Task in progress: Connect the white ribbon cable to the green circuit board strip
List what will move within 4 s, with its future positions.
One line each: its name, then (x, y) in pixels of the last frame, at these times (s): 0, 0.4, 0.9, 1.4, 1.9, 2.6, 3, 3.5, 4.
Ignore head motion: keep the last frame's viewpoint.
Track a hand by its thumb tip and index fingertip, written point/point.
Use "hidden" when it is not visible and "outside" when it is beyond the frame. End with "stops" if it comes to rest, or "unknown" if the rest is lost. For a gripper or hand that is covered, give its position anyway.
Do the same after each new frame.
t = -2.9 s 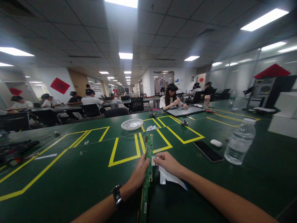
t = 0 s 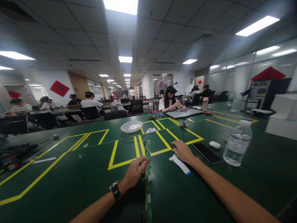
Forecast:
green circuit board strip: (148, 173) (147, 182) (145, 174) (145, 170) (144, 172) (147, 170) (148, 168) (143, 168) (144, 170)
white ribbon cable: (179, 163) (180, 163) (178, 167) (171, 178) (169, 178) (163, 184) (164, 182) (162, 182) (162, 186)
left hand: (146, 161)/(150, 164) (151, 167)/(150, 160) (148, 166)/(153, 158) (153, 170)/(152, 156) (150, 166)/(149, 151) (151, 159)/(150, 153) (151, 159)/(151, 159) (146, 156)/(147, 156) (147, 156)/(146, 156)
right hand: (174, 147)/(171, 144) (173, 150)/(176, 147) (171, 154)/(168, 147) (161, 166)/(157, 159) (158, 165)/(155, 151) (153, 165)/(152, 157) (153, 164)/(154, 146) (153, 160)/(155, 162) (151, 166)/(152, 169)

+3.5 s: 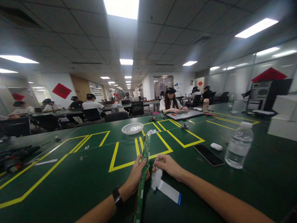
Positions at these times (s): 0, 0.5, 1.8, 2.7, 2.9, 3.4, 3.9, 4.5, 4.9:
green circuit board strip: (144, 170) (144, 172) (147, 172) (148, 173) (149, 173) (149, 173) (150, 174) (158, 160) (158, 159)
white ribbon cable: (162, 185) (162, 189) (167, 177) (168, 178) (168, 178) (168, 179) (169, 177) (180, 165) (180, 165)
left hand: (146, 158)/(147, 158) (148, 159)/(147, 158) (150, 162)/(151, 160) (152, 164)/(154, 160) (152, 164)/(155, 159) (152, 166)/(155, 157) (152, 164)/(155, 160) (135, 155)/(135, 153) (137, 155)/(137, 154)
right hand: (154, 163)/(155, 164) (152, 168)/(152, 172) (156, 160)/(158, 166) (156, 161)/(159, 169) (157, 162)/(159, 169) (156, 162)/(159, 170) (157, 160)/(159, 167) (176, 149)/(174, 149) (174, 152)/(172, 152)

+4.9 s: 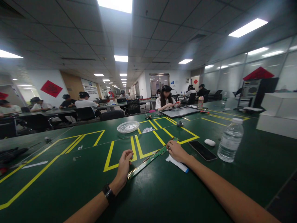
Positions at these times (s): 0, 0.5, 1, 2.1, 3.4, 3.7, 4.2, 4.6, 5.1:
green circuit board strip: (154, 157) (149, 150) (150, 148) (157, 171) (155, 168) (152, 169) (153, 168) (152, 169) (152, 173)
left hand: (132, 153)/(132, 152) (133, 154)/(133, 153) (145, 164)/(149, 157) (143, 163)/(144, 158) (143, 158)/(143, 153) (140, 154)/(139, 161) (137, 153)/(138, 156) (137, 153)/(137, 162) (138, 154)/(139, 163)
right hand: (170, 149)/(168, 149) (169, 149)/(164, 142) (164, 152)/(157, 147) (155, 171)/(146, 160) (155, 166)/(151, 163) (150, 170)/(145, 164) (148, 168)/(144, 157) (148, 169)/(144, 158) (152, 155)/(148, 152)

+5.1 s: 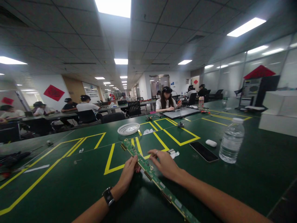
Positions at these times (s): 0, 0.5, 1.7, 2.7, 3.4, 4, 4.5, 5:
green circuit board strip: (152, 175) (137, 173) (141, 177) stops
white ribbon cable: (172, 156) (175, 167) (159, 184) (160, 184) (160, 185) (160, 185) (158, 187) (158, 188)
left hand: (138, 156)/(139, 165) (135, 154)/(140, 157) (145, 160)/(148, 163) (145, 160)/(149, 163) (145, 160)/(149, 163) stops
right hand: (152, 157)/(148, 153) (167, 155)/(167, 152) (147, 170)/(147, 159) (147, 168)/(148, 159) (147, 168)/(148, 160) (146, 169)/(148, 158) (145, 171)/(148, 161) (146, 170)/(148, 155)

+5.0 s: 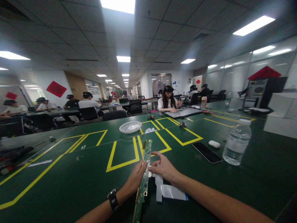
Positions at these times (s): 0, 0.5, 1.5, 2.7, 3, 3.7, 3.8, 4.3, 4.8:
green circuit board strip: (144, 175) (163, 165) (165, 159) (163, 158) (163, 158) (162, 158) (158, 151) (153, 142) (153, 142)
white ribbon cable: (164, 189) (178, 159) hidden hidden hidden hidden hidden hidden (183, 157)
left hand: (147, 161)/(151, 162) (125, 152)/(129, 152) (137, 153)/(139, 156) (138, 154)/(140, 156) (138, 153)/(140, 156) (141, 155)/(142, 157) stops
right hand: (149, 170)/(150, 154) (173, 145)/(172, 137) (177, 149)/(174, 148) (176, 149)/(172, 143) (176, 149)/(172, 142) (175, 148)/(171, 145) (175, 148)/(170, 142) (171, 150)/(166, 143) (155, 159)/(151, 153)

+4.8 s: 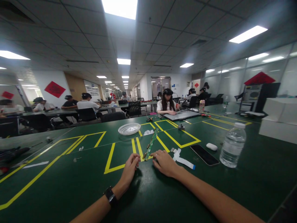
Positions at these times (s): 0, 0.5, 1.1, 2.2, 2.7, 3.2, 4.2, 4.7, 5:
green circuit board strip: (151, 143) (152, 143) (153, 155) (159, 162) (152, 174) (145, 173) (143, 179) stops
white ribbon cable: (181, 160) (181, 160) (181, 160) (181, 160) (181, 160) (175, 158) (162, 181) stops
left hand: (138, 157)/(140, 158) (139, 157)/(141, 158) (138, 156)/(140, 157) (142, 158)/(145, 159) (146, 159)/(145, 167) (138, 158)/(140, 162) (147, 163)/(148, 159) stops
right hand: (153, 161)/(150, 155) (151, 165)/(146, 153) (152, 158)/(151, 156) (157, 159)/(155, 160) (147, 172)/(147, 170) (173, 151)/(176, 149) (148, 168)/(151, 170) stops

